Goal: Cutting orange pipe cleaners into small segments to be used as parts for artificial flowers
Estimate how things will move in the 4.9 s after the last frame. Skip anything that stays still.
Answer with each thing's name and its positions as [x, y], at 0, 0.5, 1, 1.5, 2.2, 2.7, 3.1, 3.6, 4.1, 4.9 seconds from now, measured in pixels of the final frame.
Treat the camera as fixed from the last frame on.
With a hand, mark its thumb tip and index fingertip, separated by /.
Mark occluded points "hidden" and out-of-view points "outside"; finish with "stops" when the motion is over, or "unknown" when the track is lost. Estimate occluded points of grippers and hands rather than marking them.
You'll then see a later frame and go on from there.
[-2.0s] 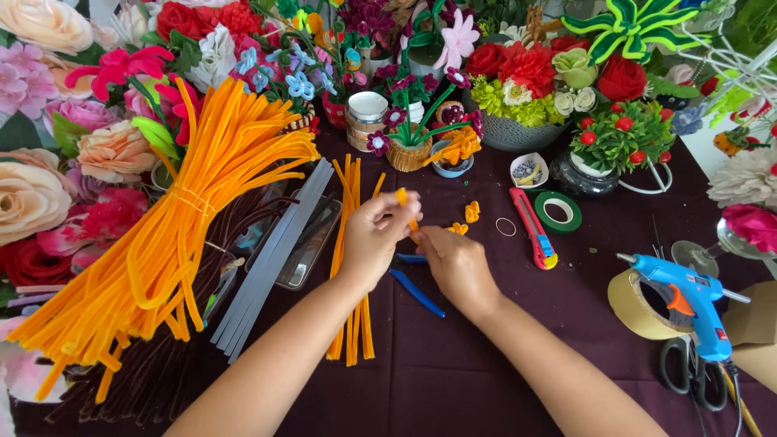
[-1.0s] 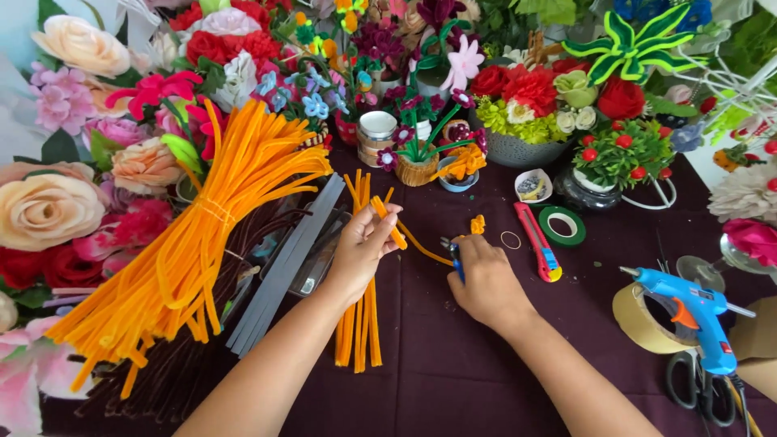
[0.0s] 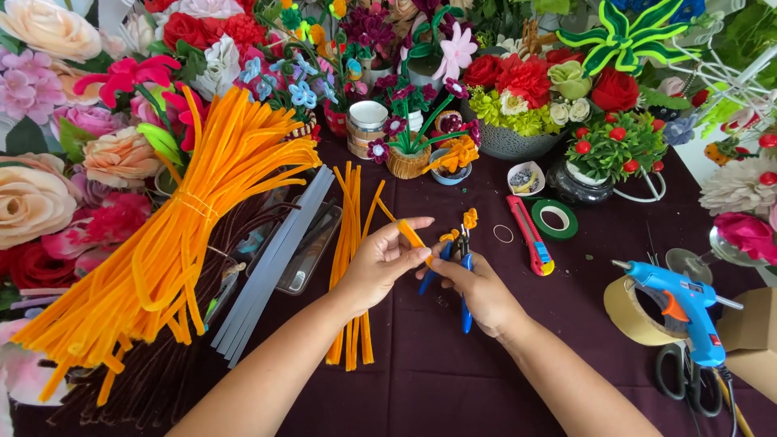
blue-handled wire cutters: [454, 267] [451, 266] [449, 264] [444, 268] [439, 273] [440, 276] [438, 275] [438, 272] [409, 300] [420, 308]
short orange pipe cleaner pieces: [415, 242] [418, 245] [417, 248] [389, 221] [402, 235] [410, 243] [410, 244] [402, 233] [386, 231] [410, 265]
left hand: [430, 254]/[430, 220] [429, 259]/[435, 222] [429, 260]/[440, 233] [398, 219]/[402, 204] [416, 235]/[418, 221] [425, 239]/[428, 230] [424, 239]/[428, 230] [416, 233]/[417, 219] [397, 230]/[397, 212] [402, 221]/[408, 215]
right hand: [428, 262]/[424, 263] [420, 266]/[417, 260] [423, 266]/[419, 262] [425, 267]/[424, 254] [421, 270]/[422, 249] [422, 276]/[432, 259] [424, 276]/[438, 270] [423, 271]/[434, 266] [387, 310]/[428, 293] [433, 258]/[429, 262]

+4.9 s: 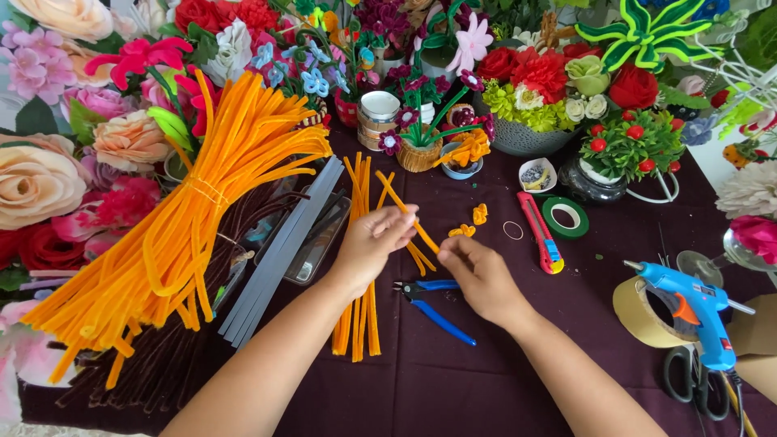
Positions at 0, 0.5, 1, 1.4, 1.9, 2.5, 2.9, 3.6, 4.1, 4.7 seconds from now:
short orange pipe cleaner: [408, 214] [414, 228] [421, 261] [437, 249] [435, 252] [420, 240] stops
left hand: [413, 215]/[418, 209] [417, 227]/[417, 210] [422, 229]/[427, 213] [433, 239]/[439, 224] [437, 240]/[441, 232] [420, 222]/[421, 219] [419, 223]/[420, 215] [417, 223]/[420, 211] [438, 236]/[433, 232] [434, 239]/[435, 230]
right hand: [442, 254]/[438, 257] [442, 249]/[436, 235] [419, 286]/[413, 279] [427, 257]/[425, 262] [426, 260]/[425, 264] [416, 265]/[418, 265] [418, 264]/[424, 259] [416, 263]/[420, 247] [426, 260]/[428, 254] [430, 261]/[428, 256]

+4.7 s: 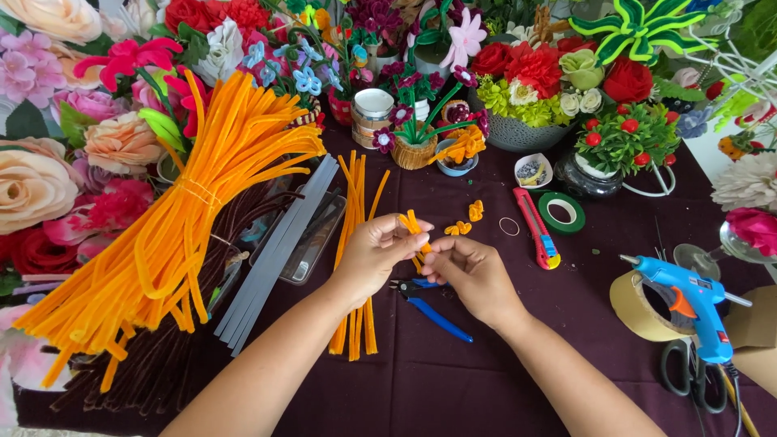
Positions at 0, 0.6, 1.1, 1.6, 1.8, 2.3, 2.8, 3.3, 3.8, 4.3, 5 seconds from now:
blue-handled wire cutters: [424, 297] [422, 293] [440, 260] [439, 265] [440, 266] [440, 268] [405, 300] [417, 306] stops
short orange pipe cleaner: [418, 234] [397, 215] [391, 209] [404, 223] [407, 226] [411, 229] [382, 206] [417, 232] [437, 212] [416, 227] [416, 234]
small orange pipe cleaner segment: hidden hidden hidden hidden hidden hidden [374, 202] [408, 225] [399, 239] [418, 252] [418, 252]
left hand: [429, 237]/[430, 228] [402, 213]/[407, 205] [395, 206]/[402, 196] [409, 217]/[417, 207] [410, 218]/[418, 210] [418, 223]/[425, 214] [385, 202]/[392, 203] [424, 229]/[427, 213] [424, 237]/[405, 212] [420, 228]/[425, 225] [417, 220]/[419, 219]
right hand: [426, 259]/[424, 254] [431, 316]/[431, 276] [443, 270]/[431, 244] [435, 272]/[425, 243] [436, 272]/[428, 245] [434, 271]/[436, 261] [397, 312]/[412, 281] [435, 250]/[426, 253] [450, 236]/[447, 236] [425, 258]/[423, 260] [427, 260]/[420, 271]

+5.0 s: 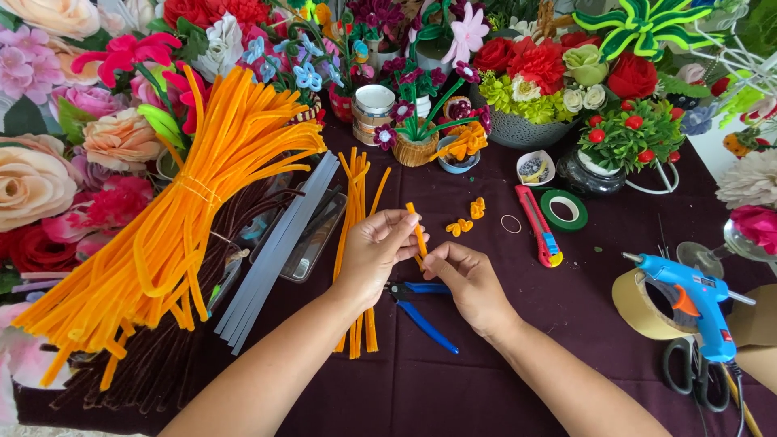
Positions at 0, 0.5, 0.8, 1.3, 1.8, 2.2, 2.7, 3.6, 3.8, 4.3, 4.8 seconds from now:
short orange pipe cleaner: [418, 232] [442, 204] [442, 205] [452, 198] [421, 221] [418, 228] [433, 249] [438, 233] [440, 233] [435, 234] [438, 239]
left hand: [418, 217]/[421, 216] [389, 209]/[387, 197] [375, 198]/[367, 184] [389, 207]/[380, 213] [429, 213]/[429, 201] [423, 214]/[424, 202] [438, 236]/[442, 224] [445, 239]/[446, 218] [444, 239]/[446, 224] [442, 233]/[444, 226] [438, 228]/[444, 222]
right hand: [428, 257]/[421, 269] [454, 233]/[444, 238] [455, 233]/[446, 236] [462, 227]/[456, 230] [432, 250]/[428, 252] [451, 240]/[435, 235] [441, 256]/[436, 250] [438, 248]/[437, 250] [435, 250]/[436, 251] [435, 245]/[429, 256] [437, 247]/[430, 258]

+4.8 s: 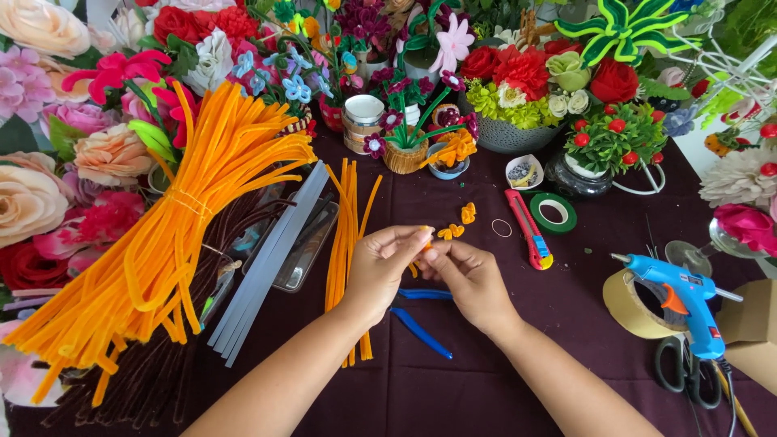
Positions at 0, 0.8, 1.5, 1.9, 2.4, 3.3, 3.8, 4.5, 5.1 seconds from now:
short orange pipe cleaner: [427, 244] [428, 240] [431, 238] [420, 237] [426, 241] [433, 237] [443, 238] [449, 246] [440, 238]
left hand: [427, 233]/[433, 227] [417, 238]/[424, 230] [426, 237]/[428, 235] [418, 230]/[419, 231] [422, 232]/[426, 234] [426, 234]/[429, 234] [423, 238]/[428, 223] [430, 251]/[428, 213] [426, 235]/[409, 207]
right hand: [427, 251]/[421, 262] [426, 250]/[431, 245] [430, 244]/[430, 243] [431, 246]/[422, 245] [437, 249]/[430, 248] [433, 247]/[421, 247] [438, 244]/[435, 244] [433, 254]/[432, 252] [432, 246]/[425, 244]

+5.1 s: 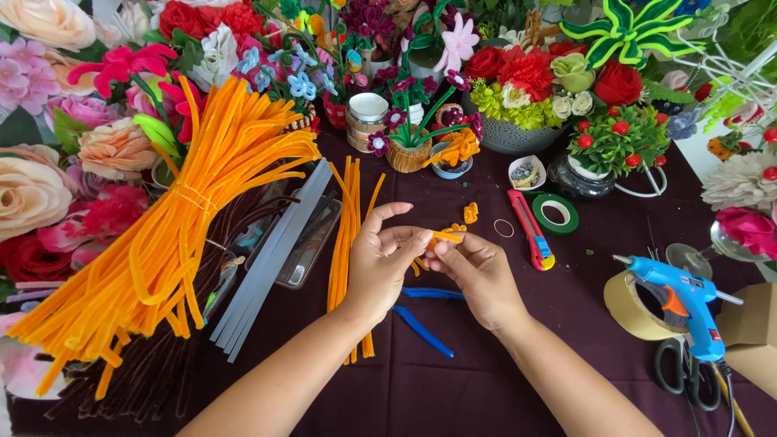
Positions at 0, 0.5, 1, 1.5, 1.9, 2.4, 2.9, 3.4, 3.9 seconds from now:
short orange pipe cleaner: [444, 238] [450, 237] [441, 237] [438, 246] [437, 239] [436, 241] [417, 291] [400, 300] [406, 310]
left hand: [431, 235]/[414, 207] [430, 237]/[411, 212] [429, 238]/[401, 206] [435, 248]/[411, 212] [427, 245]/[402, 209] [426, 245]/[405, 209] [407, 280]/[412, 241] [401, 297]/[413, 258] [403, 303]/[414, 265]
right hand: [436, 246]/[428, 243] [442, 241]/[437, 246] [445, 242]/[451, 222] [444, 241]/[442, 237] [479, 223]/[472, 227] [449, 239]/[452, 242] [431, 286]/[419, 290] [418, 310]/[409, 314] [421, 312]/[411, 319]

